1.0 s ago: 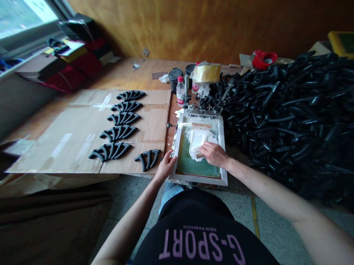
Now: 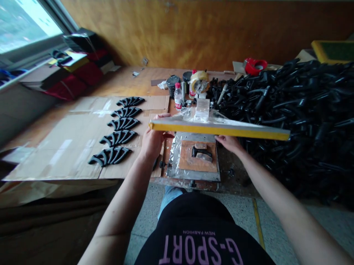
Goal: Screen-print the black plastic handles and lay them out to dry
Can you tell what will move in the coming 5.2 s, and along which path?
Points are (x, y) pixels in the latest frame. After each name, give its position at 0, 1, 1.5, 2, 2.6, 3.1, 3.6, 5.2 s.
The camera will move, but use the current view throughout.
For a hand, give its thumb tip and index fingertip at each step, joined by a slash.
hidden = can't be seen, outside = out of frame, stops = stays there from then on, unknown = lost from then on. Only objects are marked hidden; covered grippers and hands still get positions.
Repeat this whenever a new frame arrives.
screen-printing frame with green mesh: (213, 125) (218, 105) (218, 105) (203, 150) (197, 149) (199, 151) (215, 116) (215, 106)
black plastic handle: (201, 152) (135, 165) stops
left hand: (159, 115)/(169, 116) (142, 168)/(140, 174) (159, 120)/(164, 122) (171, 149)/(172, 145) (175, 159)/(172, 154) (175, 157)/(172, 152) (156, 107)/(170, 111) unknown
right hand: (218, 135)/(221, 139) (270, 135)/(268, 133) (204, 152)/(201, 150) (225, 143)/(219, 141) (203, 156)/(201, 159) (199, 151)/(197, 149) (216, 136)/(218, 137) (217, 146)/(214, 142)

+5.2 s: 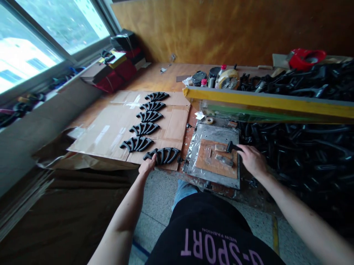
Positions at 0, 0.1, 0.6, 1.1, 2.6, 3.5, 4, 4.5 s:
bunch of nested black handles: (165, 155) (165, 155) (163, 155) (164, 155) (164, 151) (177, 97) stops
black plastic handle: hidden (151, 156) (150, 157) (151, 156) (150, 152) (160, 90) (160, 87) (164, 90)
black plastic handle: (235, 148) (225, 151) (216, 153) (215, 153) (214, 151) hidden hidden (213, 146)
right hand: (241, 151)/(238, 146) (231, 154)/(226, 150) (224, 156)/(218, 152) stops

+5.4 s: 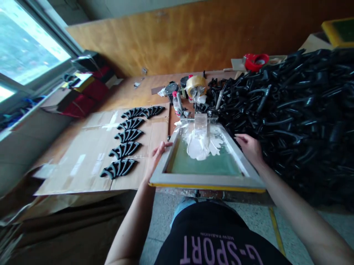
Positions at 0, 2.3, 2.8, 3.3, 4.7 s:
screen-printing frame with green mesh: (204, 156) (194, 118) (194, 118) (202, 162) (211, 134)
black plastic handle: hidden hidden (207, 160) hidden (196, 164)
right hand: (232, 136)/(230, 132) (247, 181)/(240, 179) (216, 158)/(211, 155) unknown

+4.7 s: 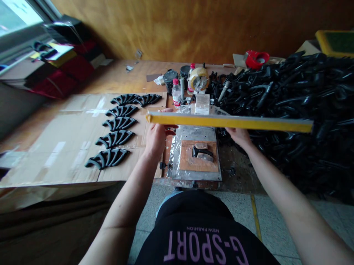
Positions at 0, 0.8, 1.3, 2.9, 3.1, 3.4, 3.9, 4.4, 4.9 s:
screen-printing frame with green mesh: (221, 121) (215, 108) (215, 108) (215, 124) (205, 150) (200, 151) (199, 151) (200, 151) (223, 109)
ink-covered wooden squeegee: (202, 105) (202, 105) (202, 105) (202, 105) (202, 105) (200, 130) (198, 130) (200, 132) hidden
black plastic handle: (202, 152) (145, 156) hidden hidden (152, 155) stops
black plastic handle: hidden hidden (244, 139) (198, 151) hidden hidden hidden hidden (202, 151)
left hand: (161, 110)/(172, 113) (150, 155)/(151, 161) unknown
right hand: (224, 126)/(224, 129) (261, 147)/(259, 145) (244, 146)/(240, 145) (204, 153)/(201, 151) (222, 147)/(223, 147) (202, 133)/(201, 125) (206, 154)/(202, 156) (199, 140)/(196, 132) (208, 148)/(212, 148)

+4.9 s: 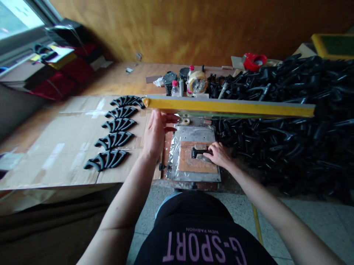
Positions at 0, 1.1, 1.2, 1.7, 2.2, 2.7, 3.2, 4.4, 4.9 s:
screen-printing frame with green mesh: (221, 110) (216, 110) (216, 110) (203, 152) (198, 152) (198, 151) (220, 118) (235, 110) (223, 109)
black plastic handle: (201, 152) hidden hidden (144, 160) stops
black plastic handle: hidden (204, 153) (198, 153) hidden hidden hidden (202, 153) (139, 164) (138, 164)
right hand: (208, 149)/(212, 149) (209, 155)/(204, 150) (204, 155)/(198, 152) (223, 138)/(222, 132) (202, 157)/(200, 160) (199, 155)/(197, 154) (220, 132)/(222, 135) (240, 141)/(241, 133) (204, 155)/(197, 152)

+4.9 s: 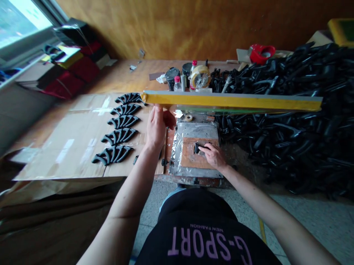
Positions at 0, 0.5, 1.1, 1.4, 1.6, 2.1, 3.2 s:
screen-printing frame with green mesh: (227, 104) (204, 148) (201, 148) (201, 148) (201, 149) (226, 119) (222, 105)
black plastic handle: (200, 148) hidden hidden hidden hidden (204, 149) (136, 165)
left hand: (156, 101)/(173, 108) (173, 151)/(174, 146) (177, 158)/(174, 151) (178, 158)/(174, 150) (177, 157)/(173, 149) (152, 106)/(170, 109) (143, 162)/(145, 171)
right hand: (206, 151)/(199, 148) (226, 137)/(224, 135) (205, 156)/(203, 159) (203, 153)/(200, 154) (199, 150)/(196, 147) (224, 129)/(226, 132) (240, 130)/(237, 129)

